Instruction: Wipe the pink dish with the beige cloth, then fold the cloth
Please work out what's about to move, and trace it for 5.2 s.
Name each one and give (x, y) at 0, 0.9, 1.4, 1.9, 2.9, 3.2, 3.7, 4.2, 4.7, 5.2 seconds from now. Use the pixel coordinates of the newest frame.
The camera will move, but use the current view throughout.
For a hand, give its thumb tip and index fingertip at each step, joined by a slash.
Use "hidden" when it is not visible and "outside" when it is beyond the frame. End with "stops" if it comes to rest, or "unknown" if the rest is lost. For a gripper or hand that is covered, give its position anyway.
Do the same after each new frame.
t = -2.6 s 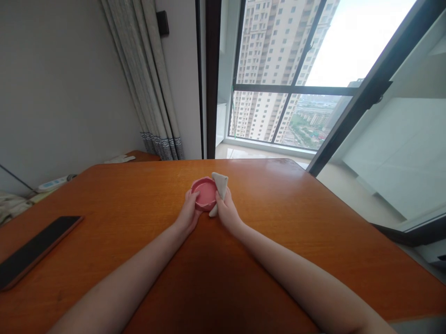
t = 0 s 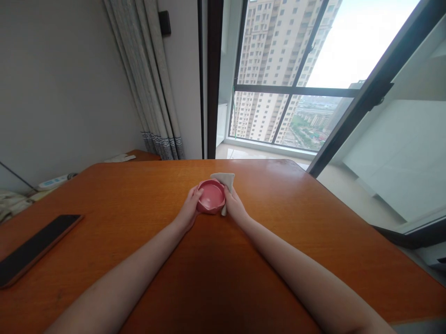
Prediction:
beige cloth: (225, 183) (222, 180) (225, 182) (225, 197) (220, 202) (224, 193) (225, 194) (226, 193) (225, 195) (227, 192)
left hand: (203, 189)/(204, 184) (208, 193)/(214, 189) (204, 189)/(209, 187) (203, 190)/(201, 186) (197, 193)/(195, 187) stops

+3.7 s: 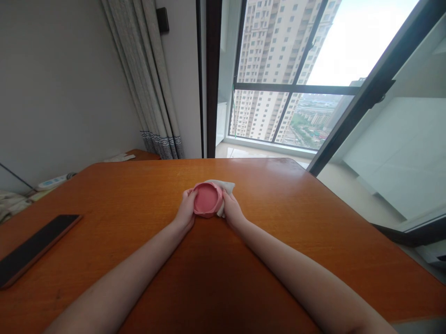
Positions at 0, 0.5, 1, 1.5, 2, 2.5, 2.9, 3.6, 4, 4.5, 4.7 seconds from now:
pink dish: (208, 199) (209, 199) (208, 197) (210, 200) (205, 197) (204, 194) (236, 187) (267, 184) stops
beige cloth: (224, 193) (225, 192) (224, 194) (226, 191) (221, 200) (208, 210) (208, 210) (208, 210) (206, 207) (207, 205) (201, 198)
left hand: (198, 190)/(196, 190) (200, 189)/(200, 189) (199, 190)/(198, 190) (199, 189)/(197, 189) (195, 190)/(195, 189) (196, 189)/(193, 185) (214, 203)/(215, 198) (219, 229)/(222, 218) (217, 219)/(218, 219) (202, 191)/(202, 194) (192, 186)/(194, 187)
right hand: (222, 188)/(217, 186) (223, 188)/(218, 186) (222, 189)/(217, 186) (224, 187)/(218, 186) (220, 189)/(215, 187) (220, 189)/(222, 176) (249, 180)/(246, 177) (281, 181)/(279, 178) (281, 182)/(277, 180) (268, 175)/(267, 167) (207, 210)/(204, 211)

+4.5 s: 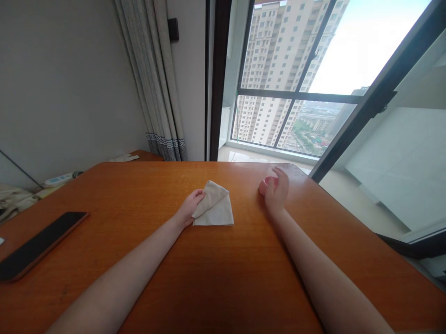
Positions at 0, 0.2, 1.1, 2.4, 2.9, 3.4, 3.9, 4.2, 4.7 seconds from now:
beige cloth: (215, 206) (209, 199) (206, 201) (205, 201) (205, 202) (211, 199) (221, 202) (221, 203) (241, 221)
left hand: (207, 193)/(207, 196) (198, 187)/(199, 189) (181, 191)/(178, 191) (179, 192)/(175, 195) (181, 194)/(177, 184) (194, 190)/(188, 173) (220, 213)/(227, 208) (224, 214)/(223, 215) (217, 205)/(215, 211)
right hand: (272, 180)/(271, 172) (212, 212)/(209, 212) (233, 198)/(235, 193) (234, 199)/(230, 192) (230, 203)/(228, 196) (223, 203)/(225, 195) (234, 196)/(228, 190) (232, 192)/(229, 186) (238, 213)/(241, 219)

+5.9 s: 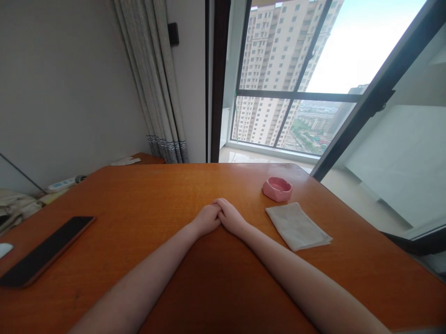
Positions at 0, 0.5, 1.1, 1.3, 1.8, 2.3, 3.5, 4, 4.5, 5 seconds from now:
pink dish: (277, 189) (253, 193) (223, 198) (216, 198) (155, 187) (156, 191) stops
beige cloth: (298, 226) (298, 226) (298, 226) (298, 226) (298, 226) (298, 226) (202, 230) (142, 240) (145, 237) (145, 237)
left hand: (220, 216)/(224, 215) (223, 212)/(226, 212) (220, 212)/(222, 203) (214, 214)/(210, 213) (165, 195)/(162, 192) (166, 197)/(163, 191) (214, 242)/(219, 220) (149, 249)/(161, 225) (187, 215)/(192, 210) (231, 203)/(233, 200)

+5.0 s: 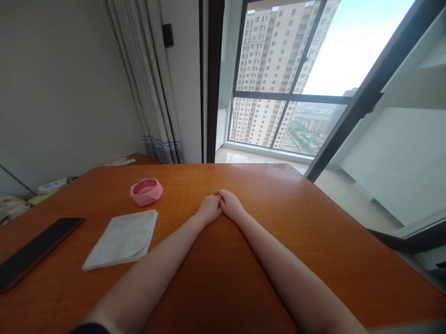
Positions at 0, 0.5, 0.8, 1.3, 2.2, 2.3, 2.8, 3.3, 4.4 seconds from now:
pink dish: (146, 192) (146, 192) (146, 192) (151, 190) (213, 206) (212, 206) (212, 206) (210, 206) (210, 197)
beige cloth: (124, 239) (124, 239) (124, 239) (124, 239) (124, 239) (124, 239) (124, 239) (126, 238) (205, 202)
left hand: (221, 203)/(224, 201) (221, 206)/(226, 202) (221, 206)/(226, 202) (156, 193)/(149, 184) (214, 219)/(209, 219) (213, 220)/(208, 220) (213, 221)/(212, 209) (114, 230)/(99, 233) (202, 201)/(202, 193)
right hand: (222, 199)/(213, 195) (221, 201)/(214, 197) (221, 201)/(214, 197) (227, 192)/(224, 187) (228, 187)/(225, 192) (229, 187)/(224, 193) (228, 188)/(224, 193) (226, 189)/(222, 196) (210, 212)/(206, 207)

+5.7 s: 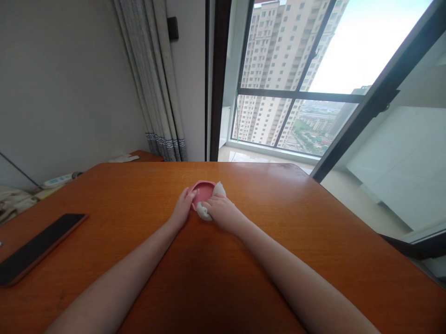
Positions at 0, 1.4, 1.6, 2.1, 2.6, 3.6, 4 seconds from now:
beige cloth: (210, 202) (215, 199) (215, 201) (215, 202) (215, 202) (204, 209) (203, 209)
left hand: (196, 191)/(198, 191) (201, 193)/(198, 187) (204, 195)/(196, 183) (202, 194)/(193, 184) (203, 196)/(193, 184) (196, 191)/(192, 180) (195, 193)/(191, 181)

